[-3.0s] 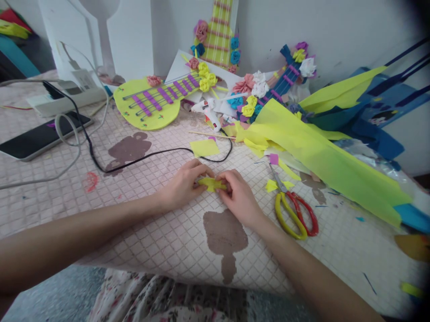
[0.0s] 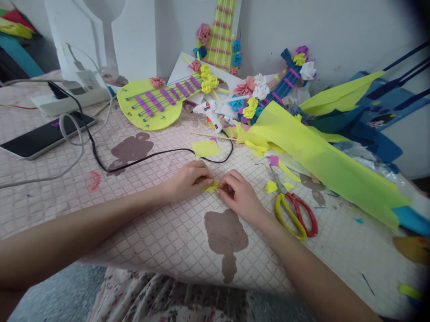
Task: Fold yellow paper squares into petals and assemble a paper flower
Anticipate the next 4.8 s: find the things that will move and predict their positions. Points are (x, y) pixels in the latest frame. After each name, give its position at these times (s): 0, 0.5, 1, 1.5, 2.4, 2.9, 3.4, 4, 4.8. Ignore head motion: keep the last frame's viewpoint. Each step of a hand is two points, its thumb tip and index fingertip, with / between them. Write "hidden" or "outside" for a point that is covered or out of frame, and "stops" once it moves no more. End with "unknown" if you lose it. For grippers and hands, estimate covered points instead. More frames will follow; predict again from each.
folded yellow paper petal: (214, 186) (214, 186) (213, 188) (214, 185) (214, 183) (214, 182) (212, 182) (216, 179) (214, 177)
right hand: (220, 190)/(222, 193) (220, 190)/(222, 193) (220, 197)/(219, 193) (221, 190)/(217, 193) (222, 189)/(219, 190) (222, 181)/(221, 184) (221, 181)/(221, 182) (216, 184)/(218, 176) (218, 180)/(220, 184)

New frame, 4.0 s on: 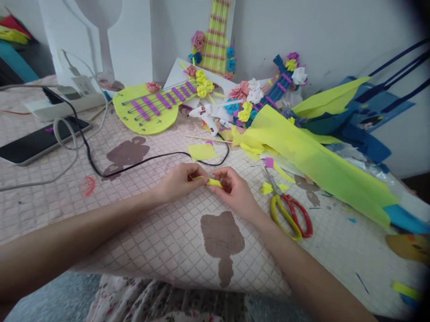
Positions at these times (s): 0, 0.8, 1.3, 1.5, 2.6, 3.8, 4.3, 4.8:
folded yellow paper petal: (212, 182) (210, 180) (212, 177) (213, 174) (282, 185) (275, 187) stops
yellow paper square: (202, 152) (202, 152) (202, 152) (202, 152) (202, 152) (202, 152) (203, 150) (200, 175)
left hand: (209, 180)/(206, 184) (208, 179)/(210, 180) (207, 180)/(204, 182) (205, 174)/(201, 178) (273, 182)/(273, 182) (187, 158)/(198, 154) (196, 158)/(199, 161) (190, 182)/(199, 181)
right hand: (212, 187)/(214, 179) (214, 183)/(215, 187) (220, 179)/(217, 179) (229, 171)/(220, 174) (285, 215)/(289, 202) (217, 194)/(211, 189) (207, 178)/(206, 166) (214, 185)/(208, 185)

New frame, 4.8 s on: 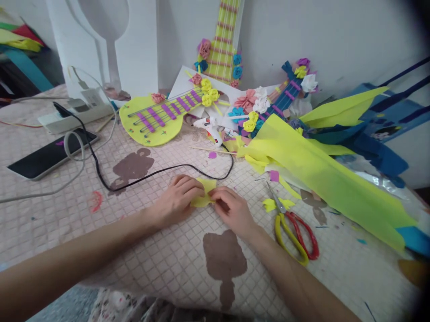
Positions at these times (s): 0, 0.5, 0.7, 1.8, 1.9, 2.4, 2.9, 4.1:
left hand: (194, 198)/(203, 198) (193, 202)/(197, 205) (193, 201)/(195, 206) (198, 198)/(197, 201) (198, 198)/(196, 201) (197, 202)/(197, 204) (195, 200)/(196, 203) (197, 199)/(198, 199)

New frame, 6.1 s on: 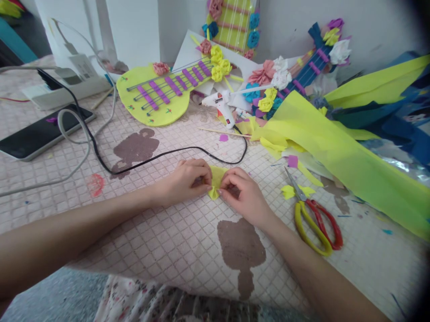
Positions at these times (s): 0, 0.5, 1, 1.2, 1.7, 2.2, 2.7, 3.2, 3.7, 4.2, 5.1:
left hand: (209, 185)/(208, 187) (208, 184)/(208, 186) (206, 185)/(208, 186) (207, 185)/(209, 185) (209, 184)/(209, 186) (205, 191)/(210, 187) (209, 198)/(210, 188) (206, 188)/(210, 185) (207, 184)/(208, 186) (206, 184)/(210, 185) (212, 188)/(212, 189)

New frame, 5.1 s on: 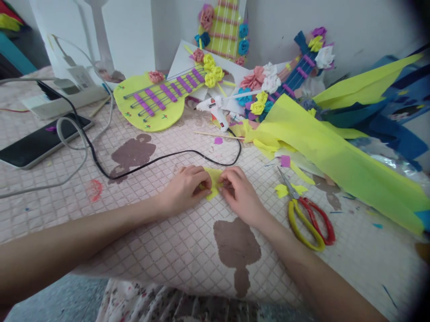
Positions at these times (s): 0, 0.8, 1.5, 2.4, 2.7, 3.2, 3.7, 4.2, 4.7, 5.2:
yellow paper square: (213, 182) (211, 181) (220, 170) (215, 192) (215, 193) (211, 198) (213, 192) (209, 194) (208, 191) (212, 189)
left hand: (207, 190)/(208, 190) (210, 190)/(209, 176) (212, 182)/(209, 178) (209, 177)/(204, 183) (208, 176)/(203, 184) (208, 174)/(206, 182) (207, 172)/(209, 176) (206, 177)/(204, 175) (205, 174)/(204, 172) (206, 210)/(213, 195)
right hand: (224, 189)/(220, 185) (223, 178)/(221, 167) (232, 169)/(233, 170) (222, 181)/(223, 171) (222, 183)/(223, 172) (225, 190)/(221, 190) (230, 185)/(222, 185) (228, 189)/(219, 191) (224, 195)/(215, 197) (226, 195)/(222, 199)

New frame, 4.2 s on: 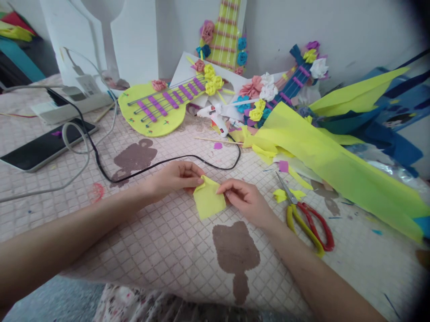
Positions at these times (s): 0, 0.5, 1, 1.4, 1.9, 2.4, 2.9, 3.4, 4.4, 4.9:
yellow paper square: (209, 198) (207, 195) (212, 193) (217, 192) (218, 192) (218, 191) stops
left hand: (206, 182)/(204, 180) (205, 178)/(204, 176) (206, 214)/(213, 200) (206, 197)/(206, 202) (209, 196)/(208, 199) (211, 197)/(211, 200) (212, 196)/(210, 200) (212, 195)/(210, 198) stops
right hand: (228, 193)/(219, 195) (223, 199)/(214, 201) (225, 200)/(221, 203) (229, 201)/(224, 199) (227, 202)/(225, 204) (230, 200)/(227, 201) (227, 197)/(226, 199) stops

